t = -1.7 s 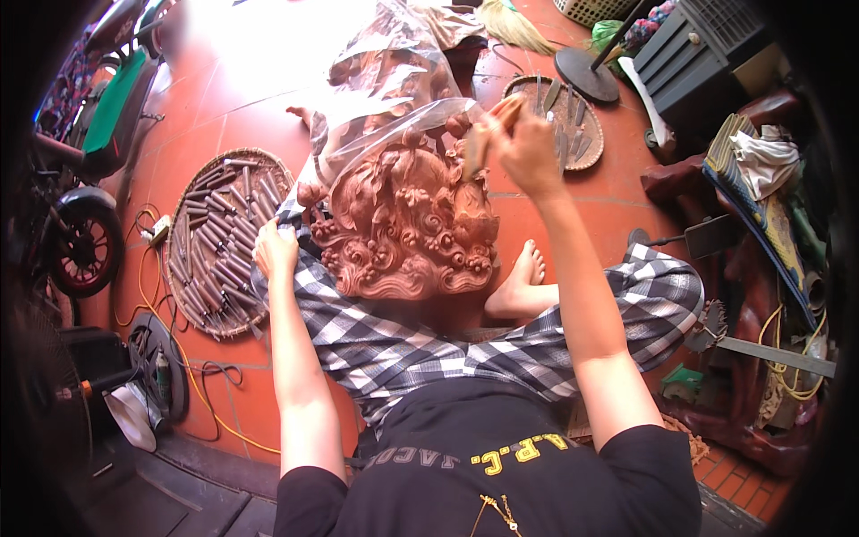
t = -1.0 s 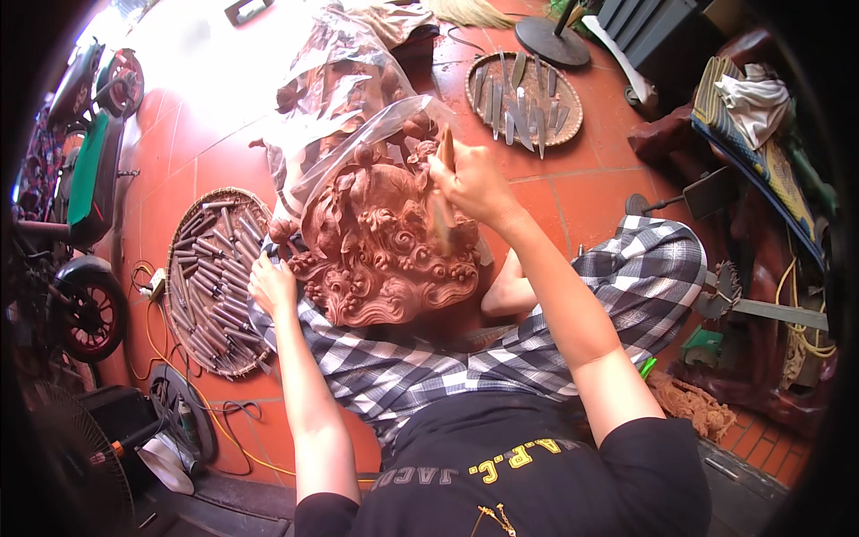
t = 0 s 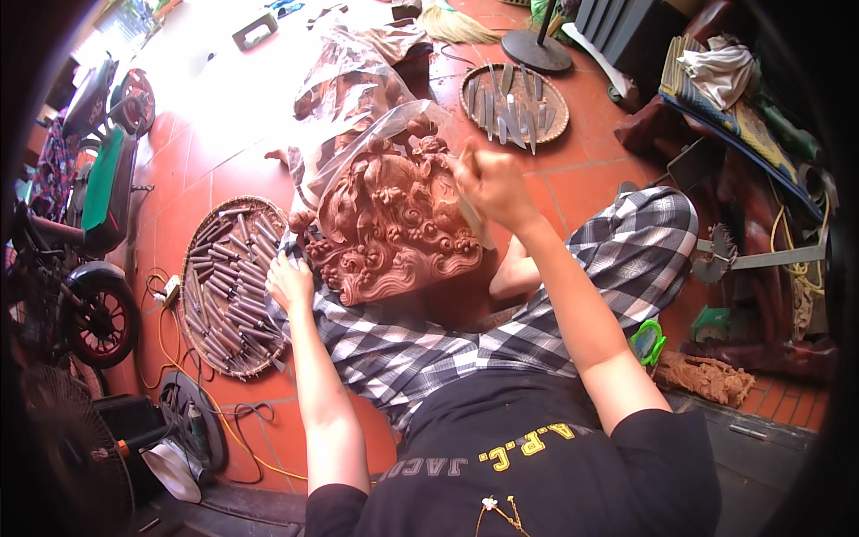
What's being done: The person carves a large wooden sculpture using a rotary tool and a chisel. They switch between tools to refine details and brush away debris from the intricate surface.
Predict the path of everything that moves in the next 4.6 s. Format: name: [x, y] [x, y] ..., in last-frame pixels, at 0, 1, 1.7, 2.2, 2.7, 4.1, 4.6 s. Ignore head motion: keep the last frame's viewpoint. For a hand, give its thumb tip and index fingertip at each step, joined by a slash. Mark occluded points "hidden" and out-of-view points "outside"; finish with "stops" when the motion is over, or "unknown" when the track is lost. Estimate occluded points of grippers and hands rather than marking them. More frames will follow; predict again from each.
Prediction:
wooden-handled paintbrush: [470, 199] [539, 176] [463, 158] [489, 158] [444, 167] [456, 153] [454, 157]
left hand: [300, 261]/[280, 255] [522, 257]/[513, 265] [468, 297]/[454, 280] [256, 307]/[257, 300] [287, 256]/[277, 272] stops
right hand: [447, 172]/[461, 182] [517, 178]/[519, 177] [452, 153]/[454, 150] [477, 147]/[478, 141] [444, 148]/[438, 144] [462, 140]/[461, 145] [446, 137]/[449, 151]

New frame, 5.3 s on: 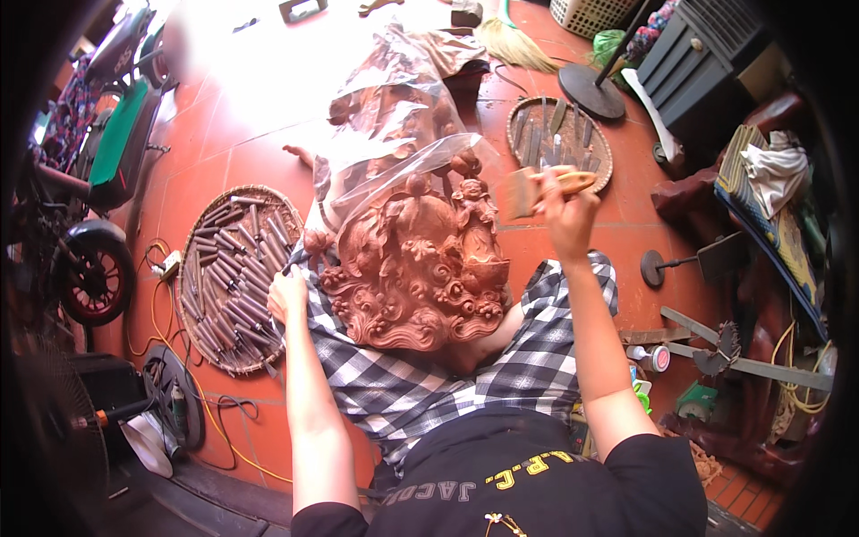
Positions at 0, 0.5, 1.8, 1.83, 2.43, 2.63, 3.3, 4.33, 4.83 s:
wooden-handled paintbrush: [544, 188] [532, 216] [500, 222] [503, 227] [487, 225] [483, 230] [507, 225] [509, 228] [511, 240]
right hand: [542, 177]/[539, 184] [538, 210]/[536, 214] [485, 208]/[486, 217] [483, 202]/[488, 208] [478, 185]/[484, 204] [472, 197]/[474, 215] [490, 243]/[494, 232] [503, 243]/[499, 233] [528, 235]/[526, 236]

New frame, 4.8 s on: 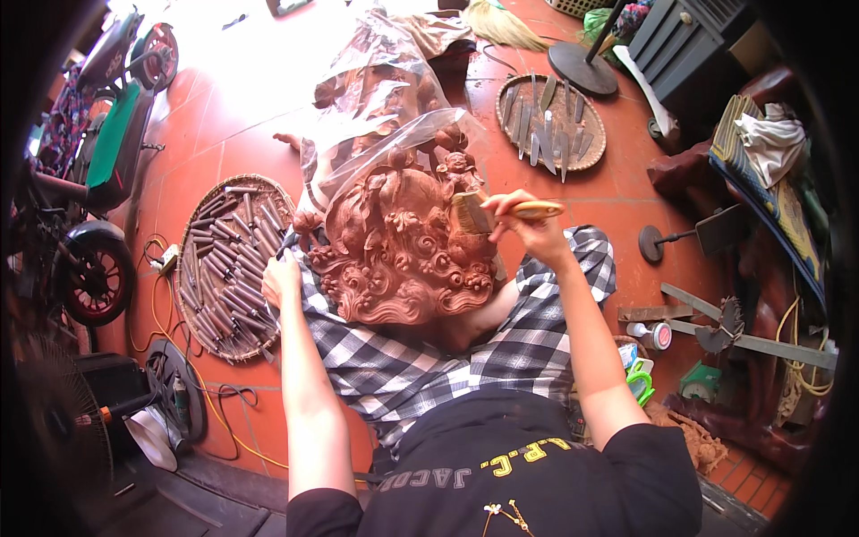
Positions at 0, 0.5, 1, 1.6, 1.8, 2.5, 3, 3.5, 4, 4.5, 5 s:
wooden-handled paintbrush: [497, 211] [562, 172] [579, 231] [547, 225] [509, 208] stops
round woven tray of flat blades: [550, 122] [550, 122] [550, 122] [550, 122] [550, 122] [550, 122] [550, 128] [566, 159] [554, 156] stops
long flat steel carving blade: hidden hidden hidden hidden hidden hidden hidden hidden [620, 169] [550, 210] [538, 214]
left hand: [288, 248]/[279, 262] [288, 252]/[278, 264] [297, 266]/[281, 252] [285, 268]/[270, 251] [288, 260]/[275, 247] [282, 261]/[273, 238] [284, 271]/[263, 255] [284, 262]/[265, 252] [288, 256]/[267, 246] [445, 288]/[430, 252] [553, 267]/[509, 211]
right hand: [514, 206]/[512, 206] [556, 181]/[552, 175] [606, 234]/[592, 227] [551, 210]/[553, 208] [509, 202]/[520, 196] [590, 255]/[593, 250] [578, 189]/[569, 175] [574, 199]/[593, 208] [597, 175]/[595, 173] [501, 219]/[498, 209] [489, 221]/[491, 216]

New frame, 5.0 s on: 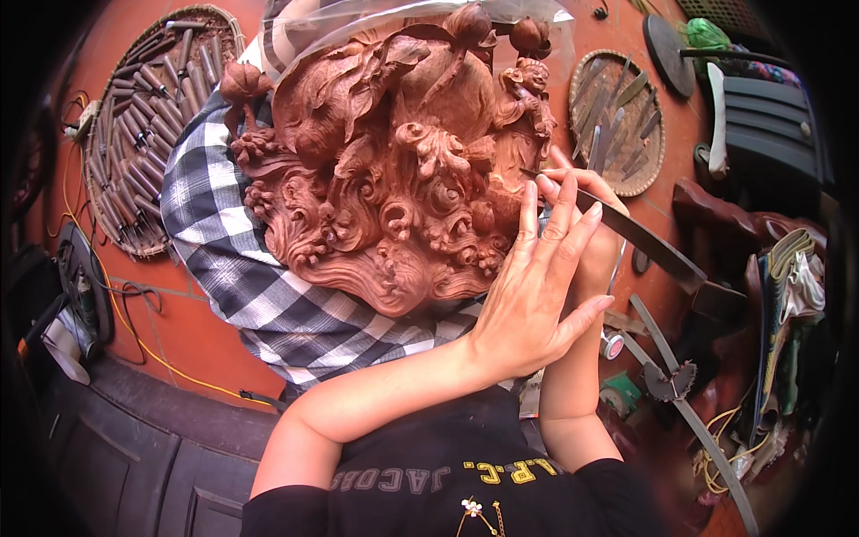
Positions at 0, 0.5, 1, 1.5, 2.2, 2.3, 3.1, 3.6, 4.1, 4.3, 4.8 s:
long flat steel carving blade: [623, 226] [613, 225] [609, 223] [613, 216] [621, 210] [621, 194] [618, 199] [620, 209] [607, 266] [591, 249] [592, 245]
left hand: [601, 301]/[598, 206] [601, 298]/[581, 195] [604, 298]/[574, 190] [603, 293]/[576, 184] unknown
right hand: [543, 183]/[546, 175] [541, 187]/[540, 179] [544, 184]/[540, 176] [543, 189]/[540, 179] [547, 179]/[544, 173] [546, 178]/[543, 172] [546, 184]/[549, 175] [548, 181]/[545, 176] [554, 199]/[566, 214] [528, 199]/[536, 193] [530, 204]/[536, 193]

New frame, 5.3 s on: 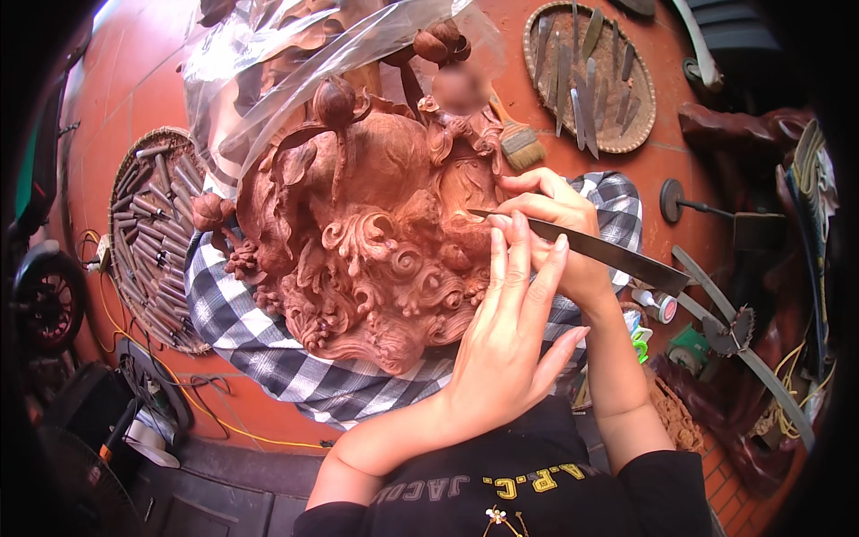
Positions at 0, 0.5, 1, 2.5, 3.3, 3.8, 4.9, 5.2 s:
long flat steel carving blade: [584, 244] [599, 194] [599, 198] [582, 267] [584, 267] [592, 257] [600, 212] [601, 208]
left hand: [570, 322]/[558, 228] [578, 296]/[560, 201] [575, 294]/[560, 201] [565, 332]/[563, 245] [568, 329]/[562, 241] [570, 328]/[564, 240] [587, 315]/[584, 228] [585, 313]/[584, 226]
right hand: [506, 215]/[505, 199] [513, 196]/[515, 183] [515, 195]/[516, 181] [499, 231]/[503, 211] [504, 229]/[504, 211] [509, 227]/[509, 210] [522, 218]/[513, 200] [522, 214]/[511, 198]

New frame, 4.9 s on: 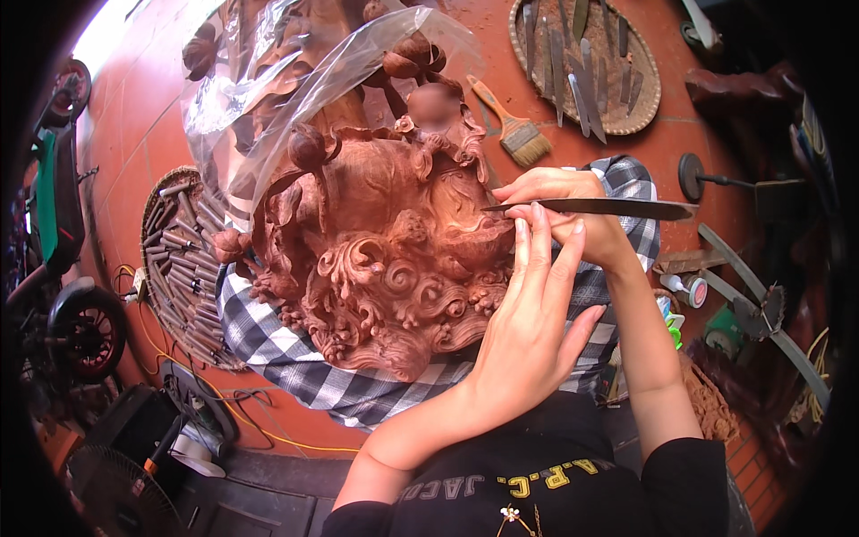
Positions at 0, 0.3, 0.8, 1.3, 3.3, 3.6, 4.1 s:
long flat steel carving blade: [592, 207] [592, 203] [588, 184] [607, 230] [656, 146] [638, 88] [636, 94]
left hand: [591, 315]/[574, 227] [589, 313]/[573, 225] [589, 305]/[570, 217] [587, 350]/[595, 281] [239, 242]/[225, 229] [245, 229]/[224, 209] [240, 232]/[227, 217]
right hand: [516, 222]/[507, 204] [517, 218]/[505, 202] [518, 211]/[506, 198] [536, 220]/[525, 203] [588, 161]/[578, 151] [615, 108]/[618, 110] [597, 100]/[606, 99]

